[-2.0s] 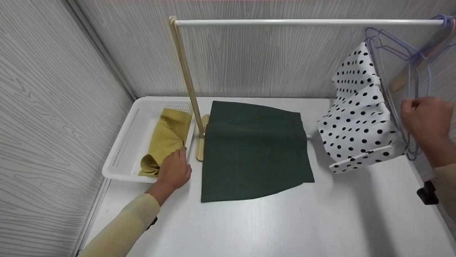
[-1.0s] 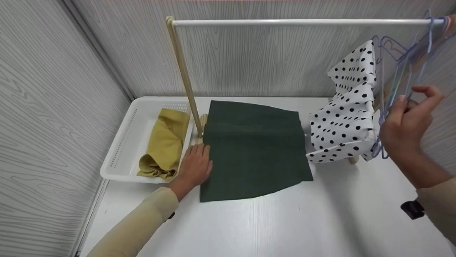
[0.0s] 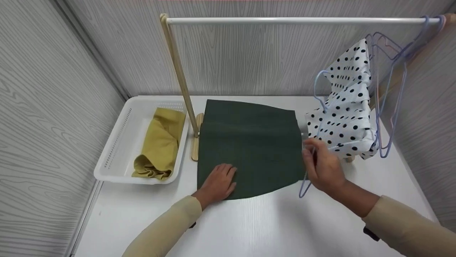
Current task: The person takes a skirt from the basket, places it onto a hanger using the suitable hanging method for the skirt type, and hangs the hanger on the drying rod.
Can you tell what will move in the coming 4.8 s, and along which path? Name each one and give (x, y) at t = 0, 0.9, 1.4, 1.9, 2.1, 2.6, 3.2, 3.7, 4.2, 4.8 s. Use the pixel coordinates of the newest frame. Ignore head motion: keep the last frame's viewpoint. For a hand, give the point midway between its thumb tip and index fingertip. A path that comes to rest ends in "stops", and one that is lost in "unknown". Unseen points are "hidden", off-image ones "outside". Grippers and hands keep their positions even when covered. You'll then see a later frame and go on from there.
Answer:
dark green skirt: (249, 148) (249, 148) (249, 148) (249, 136) (247, 141) (239, 148) (244, 161) (248, 161) (249, 157) (251, 162)
light blue wire hanger: (318, 131) (309, 130) (322, 127) (318, 125) (322, 127) (324, 131) (315, 141) (312, 139) (298, 140) (288, 149)
left hand: (233, 172) (244, 171) (279, 171) (268, 152) (271, 156) (260, 144) (267, 157) (279, 167) (287, 164) (296, 180)
right hand: (302, 143) (309, 126) (320, 137) (315, 137) (319, 138) (323, 140) (315, 139) (309, 138) (297, 142) (287, 153)

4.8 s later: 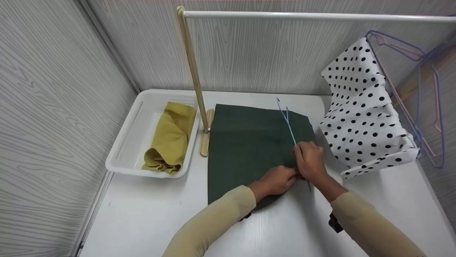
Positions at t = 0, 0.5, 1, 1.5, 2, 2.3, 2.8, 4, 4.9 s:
dark green skirt: (255, 147) (263, 158) (270, 164) stops
light blue wire hanger: (294, 141) (293, 153) (288, 159) (288, 155) (280, 156) (276, 155) (273, 153) (267, 154) (264, 154)
left hand: (297, 173) (284, 148) (287, 150) (284, 143) (277, 141) (273, 141) (270, 138) (263, 138) (260, 141)
right hand: (293, 145) (292, 166) (302, 159) (300, 162) stops

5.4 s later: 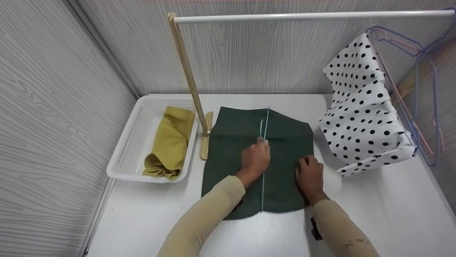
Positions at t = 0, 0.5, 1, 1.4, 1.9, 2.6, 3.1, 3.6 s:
dark green skirt: (255, 158) (255, 158) (255, 158) (255, 158) (255, 165) (258, 168) (266, 152) (296, 139)
light blue wire hanger: (264, 152) (266, 154) (265, 155) (267, 155) (273, 154) (288, 141) (306, 121) (338, 100)
left hand: (262, 140) (264, 142) (243, 144) (198, 141) (191, 147) (175, 176) stops
right hand: (294, 161) (260, 168) (260, 170) (262, 171) (271, 166) (286, 147) (307, 126) (340, 111)

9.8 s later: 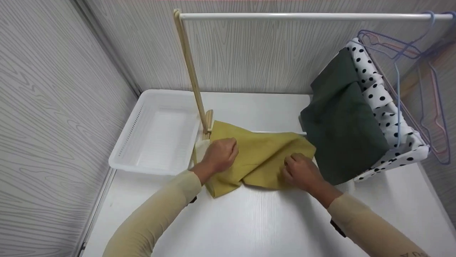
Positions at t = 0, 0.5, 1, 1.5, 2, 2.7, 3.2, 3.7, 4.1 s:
mustard yellow skirt: (255, 157) (257, 154) (256, 155) (257, 155) (258, 149) (263, 148) (261, 145) (274, 140) hidden
left hand: (233, 146) (231, 173) (227, 172) (226, 173) (244, 153) (252, 124) (245, 120) (251, 111) unknown
right hand: (280, 163) (274, 176) (287, 174) (286, 174) (284, 158) (279, 139) (290, 131) (303, 108) unknown

